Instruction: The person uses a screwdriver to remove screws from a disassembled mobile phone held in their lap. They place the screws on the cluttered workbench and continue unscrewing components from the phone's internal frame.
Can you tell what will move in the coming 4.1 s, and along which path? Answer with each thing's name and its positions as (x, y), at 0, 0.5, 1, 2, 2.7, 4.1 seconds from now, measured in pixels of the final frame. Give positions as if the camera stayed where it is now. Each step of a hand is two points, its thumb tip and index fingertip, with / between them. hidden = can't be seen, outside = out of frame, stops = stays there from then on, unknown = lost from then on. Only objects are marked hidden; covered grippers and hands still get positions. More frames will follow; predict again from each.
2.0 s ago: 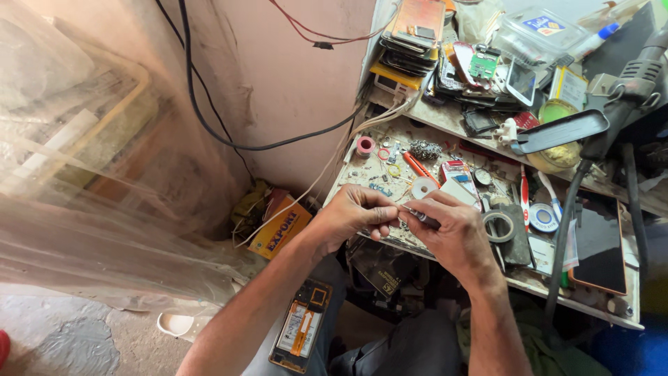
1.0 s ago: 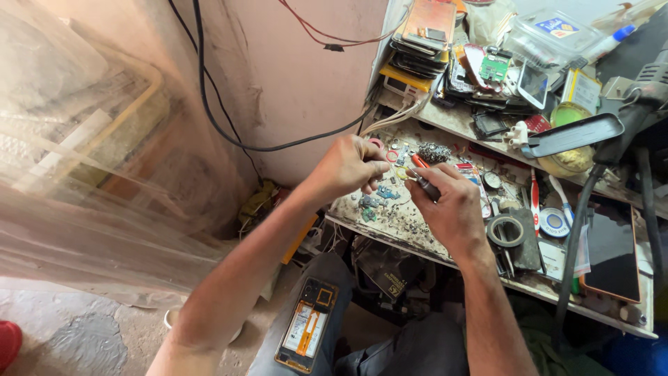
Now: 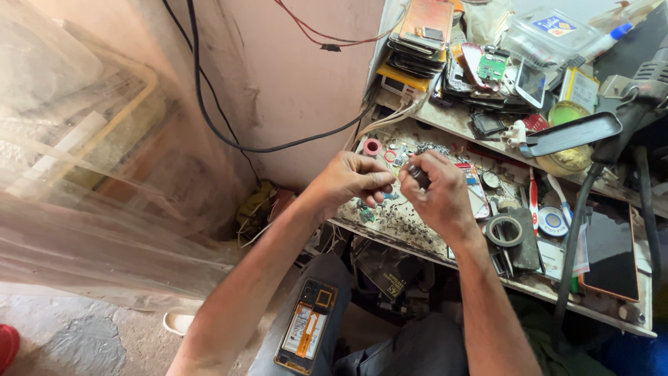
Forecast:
small precision screwdriver: (416, 174) (400, 166) (426, 202) (435, 200) (442, 221) (441, 225)
left hand: (387, 175)/(390, 180) (361, 180)/(366, 183) (393, 205)/(401, 191) (398, 206)/(404, 195) (389, 196)/(400, 200) (392, 203)/(400, 202)
right hand: (403, 175)/(405, 173) (388, 161)/(392, 158) (406, 203)/(402, 201) (417, 199)/(416, 199) (426, 220)/(436, 203) (425, 223)/(433, 207)

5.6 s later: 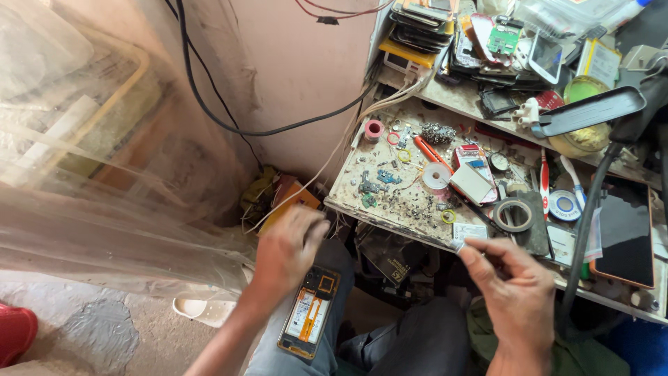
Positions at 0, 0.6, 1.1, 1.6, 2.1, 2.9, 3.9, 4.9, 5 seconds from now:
small precision screwdriver: (475, 254) (395, 308) (365, 343) (355, 347) (338, 340) (341, 345) (335, 343) stops
opened phone with orange ribbon cables: (309, 313) (316, 298) (312, 280) (312, 280) (305, 278) (310, 287) stops
left hand: (325, 229)/(320, 220) (317, 288)/(321, 281) (313, 279)/(322, 237) (314, 284)/(320, 236) (312, 287)/(313, 233) (316, 302)/(321, 247) (316, 303)/(319, 252) (311, 300)/(314, 252) (312, 302)/(313, 252)
right hand: (466, 254)/(470, 241) (392, 308)/(395, 297) (350, 344)/(356, 330) (339, 350)/(344, 335) (330, 341)/(338, 330) (327, 342)/(335, 329) (326, 341)/(329, 318) stops

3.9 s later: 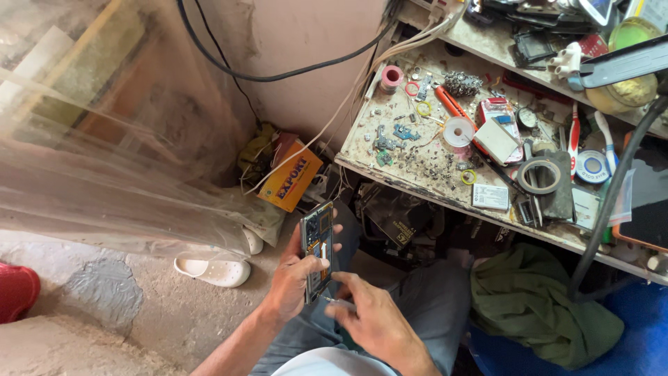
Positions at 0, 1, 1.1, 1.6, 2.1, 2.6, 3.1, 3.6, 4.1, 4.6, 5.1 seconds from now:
small precision screwdriver: (340, 304) (342, 299) (340, 301) (345, 301) (447, 229) (469, 209) (457, 199) (445, 198) (450, 192) (452, 178) (429, 218)
opened phone with orange ribbon cables: (317, 252) (315, 253) (315, 253) (311, 250) (312, 267) (320, 265) (314, 266) stops
left hand: (322, 266)/(325, 214) (317, 263)/(319, 215) (317, 264)/(318, 214) (320, 258)/(321, 202) (314, 258)/(318, 232) (322, 261)/(306, 216) (327, 259)/(303, 218) (322, 251)/(300, 218) (321, 250)/(298, 219) (319, 250)/(299, 221) (348, 247)/(347, 232)
right hand: (332, 301)/(334, 280) (330, 303)/(336, 283) (331, 301)/(335, 281) (333, 298)/(341, 275) (446, 238)/(452, 226) (454, 202)/(459, 188) (444, 191)/(443, 177) (435, 195)/(433, 177) (433, 188)/(440, 176) (435, 170)/(448, 167) (412, 218)/(405, 221)

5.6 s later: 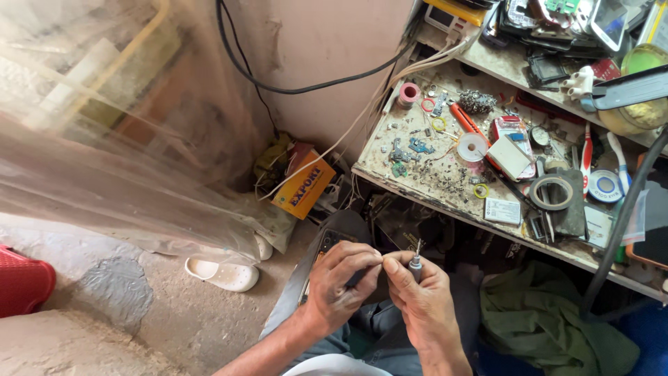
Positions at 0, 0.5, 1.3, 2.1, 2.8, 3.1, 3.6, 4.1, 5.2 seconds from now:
small precision screwdriver: (415, 266) (414, 276) (448, 196) (487, 144) (441, 202) (445, 197) (438, 188) (441, 189) (404, 282)
left hand: (378, 267)/(376, 257) (369, 267)/(371, 264) (376, 270)/(374, 258) (348, 265)/(348, 253) (346, 264)/(346, 252) (343, 261)/(344, 251) (341, 260)/(341, 249) (343, 260)/(345, 248) (372, 291)/(372, 281)
right hand: (390, 263)/(383, 263) (390, 274)/(378, 265) (423, 194)/(420, 202) (468, 144)/(472, 136) (431, 201)/(429, 183) (432, 196)/(436, 184) (425, 184)/(435, 179) (424, 186)/(436, 181) (386, 284)/(379, 289)

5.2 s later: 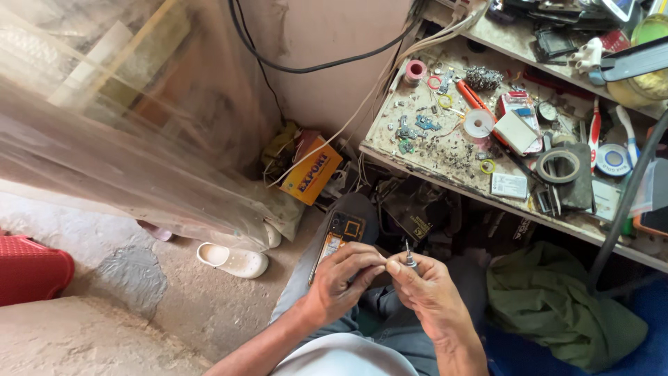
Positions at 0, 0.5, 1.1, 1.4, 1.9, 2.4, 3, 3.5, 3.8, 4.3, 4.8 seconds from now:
small precision screwdriver: (411, 262) (400, 272) (412, 276) (432, 274) (456, 282) (507, 219) (475, 194) (462, 179) (457, 171) (489, 166) (489, 164)
left hand: (380, 270)/(380, 260) (363, 263)/(370, 264) (359, 251)/(365, 254) (393, 135)/(392, 130) (406, 93)/(403, 91) (347, 238)/(347, 231) (354, 262)/(358, 252) (354, 261)/(358, 251) (355, 261)/(359, 251) (357, 260)/(359, 247) (384, 208)/(383, 196)
right hand: (394, 264)/(387, 270) (398, 275)/(378, 271) (411, 283)/(403, 268) (432, 281)/(424, 270) (459, 278)/(447, 268) (487, 207)/(489, 200) (466, 189)/(459, 173) (449, 173)/(458, 169) (452, 174)/(460, 168) (481, 161)/(487, 162) (466, 155)/(471, 157)

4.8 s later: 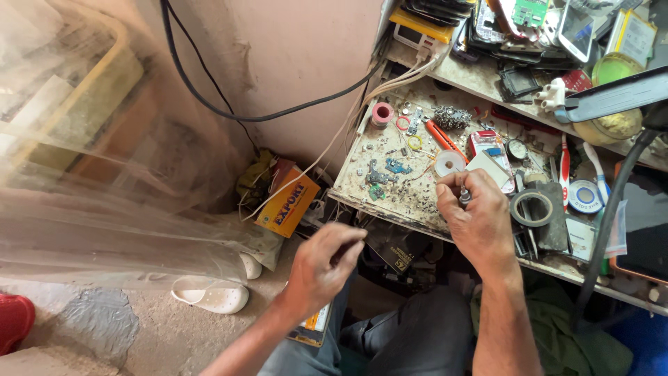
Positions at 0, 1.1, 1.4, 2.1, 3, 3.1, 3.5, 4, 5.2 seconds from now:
small precision screwdriver: (464, 195) (500, 208) (509, 211) (492, 228) (456, 223) (454, 220) (467, 220) (426, 277) (433, 291)
left hand: (360, 247)/(359, 235) (419, 177)/(426, 184) (397, 155)/(400, 157) (377, 165)/(375, 161) (333, 296)/(336, 287) (333, 295)/(337, 285) (341, 282)/(344, 269) (389, 278)/(393, 263) (388, 276)/(388, 272)
right hand: (441, 188)/(446, 188) (453, 190)/(459, 175) (469, 191)/(473, 185) (466, 212)/(470, 203) (440, 216)/(438, 207) (437, 215)/(437, 207) (446, 207)/(454, 205) (403, 272)/(402, 276) (404, 279)/(396, 274)

